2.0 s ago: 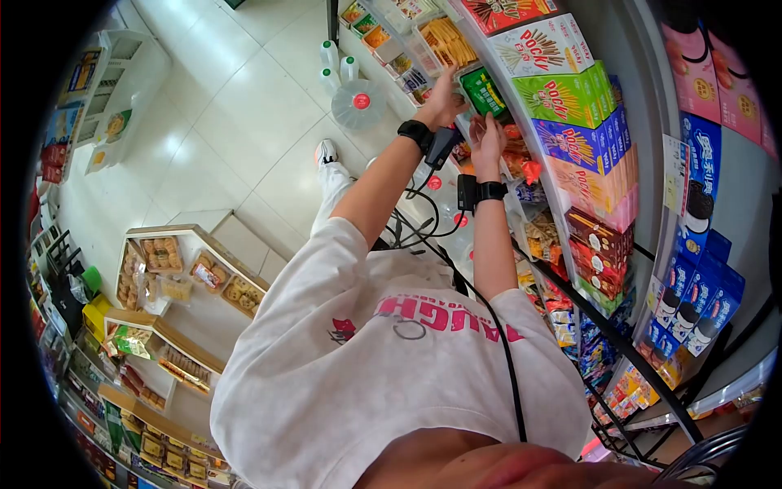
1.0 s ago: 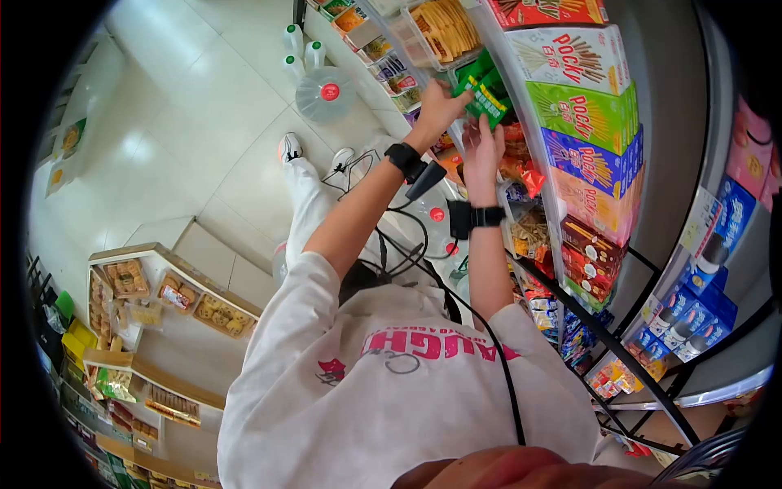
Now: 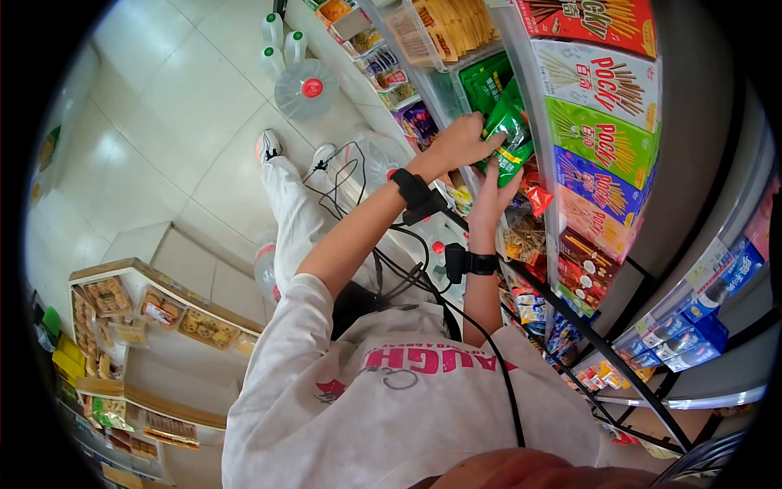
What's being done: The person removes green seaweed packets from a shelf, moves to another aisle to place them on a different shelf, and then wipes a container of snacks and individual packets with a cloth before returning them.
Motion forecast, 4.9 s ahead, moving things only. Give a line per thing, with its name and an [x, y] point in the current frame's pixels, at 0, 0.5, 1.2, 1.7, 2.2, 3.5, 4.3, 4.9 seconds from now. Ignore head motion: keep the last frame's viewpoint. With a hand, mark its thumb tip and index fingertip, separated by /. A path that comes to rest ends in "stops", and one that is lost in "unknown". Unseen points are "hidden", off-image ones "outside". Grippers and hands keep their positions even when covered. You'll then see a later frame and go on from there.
bunch of green snack packets: [507, 137] [497, 145] [489, 102] [510, 110] [508, 100] [512, 101] [500, 123] hidden
clear bin of green packets: [479, 86] [479, 86] [479, 86] [479, 86] [479, 86] [479, 86] [479, 102] [480, 101]
left hand: [499, 137]/[482, 127] [480, 147]/[475, 132] [466, 109]/[460, 88] [488, 114]/[495, 100] [494, 110]/[498, 91] [490, 124]/[508, 105] [476, 142]/[502, 116] [625, 320]/[653, 270]
right hand: [496, 158]/[507, 149] [466, 169]/[471, 157] [474, 154]/[465, 138] [507, 145]/[500, 127] [504, 134]/[495, 125] [504, 121]/[510, 113] [482, 143]/[516, 134] [480, 121]/[468, 113]

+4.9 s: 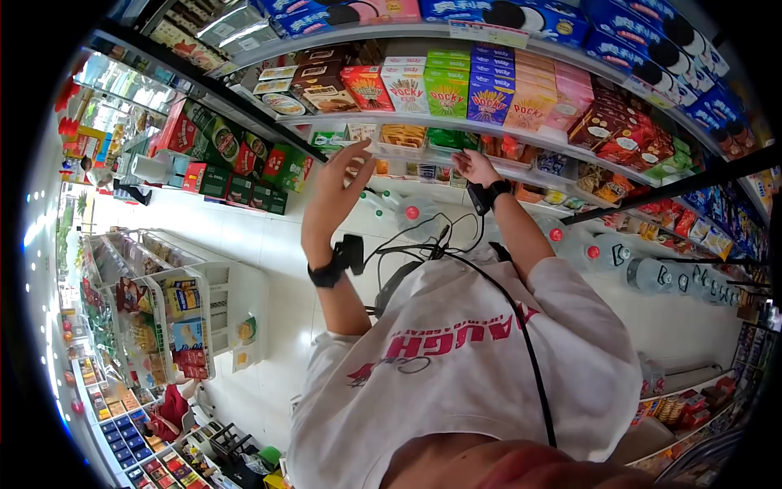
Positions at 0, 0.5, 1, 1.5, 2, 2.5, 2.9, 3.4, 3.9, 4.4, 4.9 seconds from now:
left hand: [372, 163]/[372, 144] [275, 207]/[276, 191] [267, 181]/[261, 166] [651, 376]/[696, 406] [450, 210]/[453, 192] [251, 210]/[252, 202] [227, 214]/[228, 204] [224, 213]/[228, 204] [209, 221]/[213, 211] [232, 210]/[240, 201] [248, 227]/[256, 220]
right hand: [464, 148]/[457, 152] [472, 146]/[466, 149] [491, 172]/[483, 175] [532, 175]/[524, 177] [561, 198]/[552, 195] [585, 255]/[582, 251] [527, 233]/[524, 234] [413, 173]/[404, 177] [393, 152]/[387, 158] [409, 144]/[402, 153] [409, 142]/[405, 151]

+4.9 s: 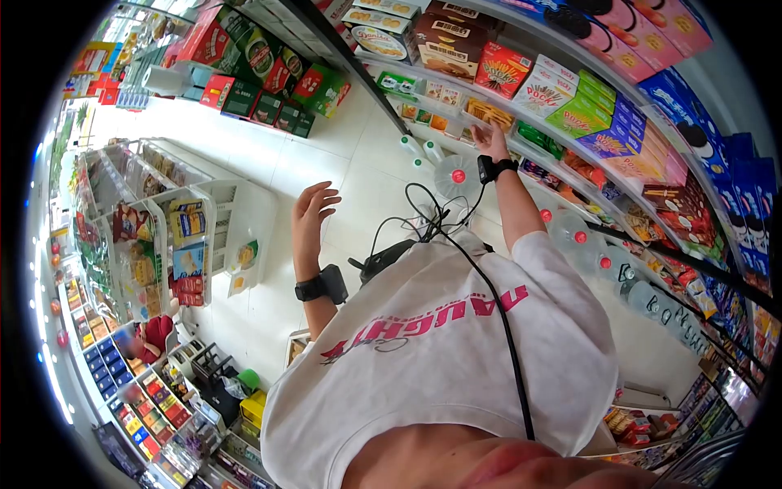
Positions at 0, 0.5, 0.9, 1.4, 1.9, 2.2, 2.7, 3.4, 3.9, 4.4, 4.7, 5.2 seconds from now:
left hand: [321, 192]/[330, 183] [318, 201]/[327, 192] [317, 205]/[326, 195] [313, 210]/[322, 200] [322, 202]/[333, 196] [316, 200]/[327, 194] [311, 193]/[323, 189] [308, 193]/[319, 187] [347, 143]/[363, 138] [449, 126]/[443, 98] [459, 117]/[449, 110] [459, 111]/[451, 108]
right hand: [493, 119]/[483, 125] [490, 119]/[482, 119] [491, 120]/[482, 122] [490, 121]/[482, 121] [490, 123]/[483, 118] [492, 126]/[488, 122] [492, 127]/[487, 123] [491, 128]/[487, 124] [485, 132]/[480, 125] [485, 133]/[481, 128] [484, 133]/[480, 128] [485, 152]/[479, 148]

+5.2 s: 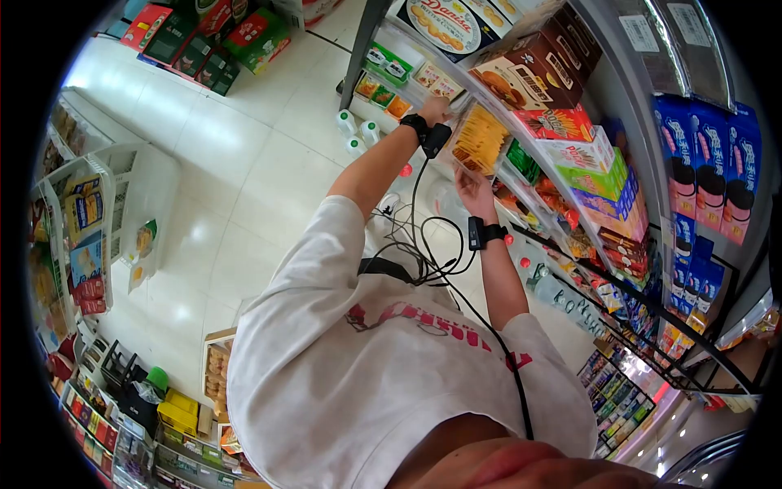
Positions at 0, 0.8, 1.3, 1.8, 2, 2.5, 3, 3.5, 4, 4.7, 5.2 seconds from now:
clear bin of yellow packets: [478, 139] [485, 191] [528, 247] [574, 347] [573, 369] [568, 392] [576, 399] [560, 415] [544, 436] [525, 447] [513, 448]
light gray cloth: hidden hidden hidden hidden hidden hidden [487, 443] [487, 443] [488, 443] [513, 436] [517, 436]
left hand: [450, 115]/[443, 108] [443, 178]/[465, 156] [503, 251]/[502, 236] [553, 338]/[553, 333] [558, 361]/[557, 361] [568, 382]/[562, 380] [576, 389]/[570, 389] [564, 405]/[559, 404] [549, 427]/[544, 427] [527, 443]/[524, 441] [514, 447]/[513, 444]
right hand: [473, 170]/[465, 162] [485, 226]/[474, 220] [513, 284]/[503, 274] [550, 364]/[545, 353] [550, 381]/[544, 370] [532, 423]/[530, 417] [534, 451]/[534, 442] [506, 444]/[500, 449] [492, 444]/[489, 447] [519, 444]/[512, 443] [524, 441]/[516, 440]

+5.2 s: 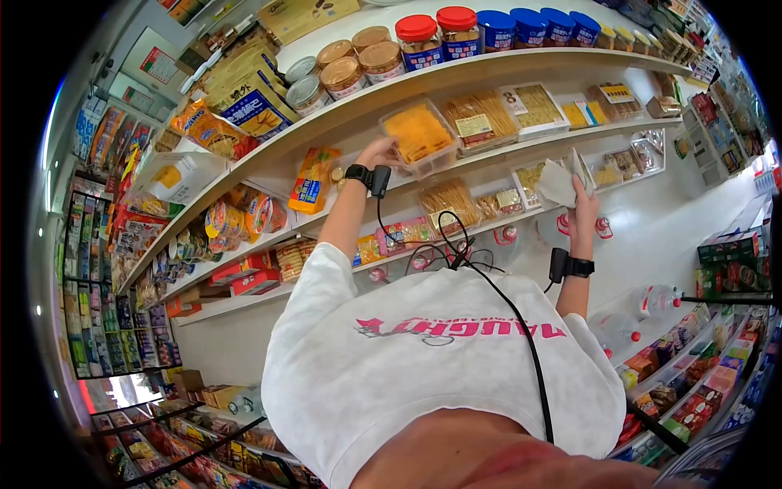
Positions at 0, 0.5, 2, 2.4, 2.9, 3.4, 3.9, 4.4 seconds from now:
light gray cloth: [562, 180] [550, 178] [452, 105] [438, 112] [426, 108] [452, 136] [437, 172] [380, 223]
yellow snack packet: hidden hidden [416, 116] [421, 129] [434, 142] [447, 156] [408, 206] [371, 257]
left hand: [398, 137]/[402, 145] [388, 136]/[381, 132] [391, 113]/[387, 104] [398, 130]/[384, 120] [449, 119]/[444, 118] [444, 146]/[436, 142] [421, 168]/[436, 160] [369, 252]/[370, 245]
right hand: [577, 177]/[576, 172] [566, 172]/[562, 167] [469, 98]/[453, 97] [442, 117]/[435, 122] [446, 124]/[444, 95] [467, 142]/[453, 142] [456, 187]/[448, 163] [380, 233]/[378, 229]

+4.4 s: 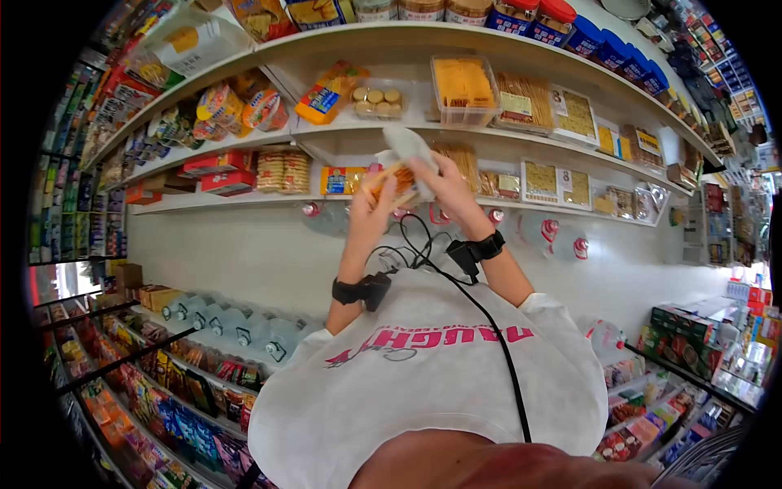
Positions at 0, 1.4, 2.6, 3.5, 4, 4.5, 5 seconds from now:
light gray cloth: [409, 154] [465, 175] [379, 122] [371, 98] [433, 123] [482, 114] [522, 122]
yellow snack packet: [391, 185] [447, 205] [362, 111] [380, 86] [378, 95] stops
left hand: [393, 178]/[393, 172] [455, 195]/[444, 191] [357, 109]/[360, 115] [376, 93]/[378, 93] [398, 90]/[400, 91] [475, 103]/[478, 97] [475, 100]/[473, 97]
right hand: [413, 163]/[406, 158] [466, 184]/[457, 184] [365, 121]/[369, 122] [375, 114]/[374, 96] [431, 122]/[438, 120] [482, 110]/[491, 100] [537, 119]/[532, 112]

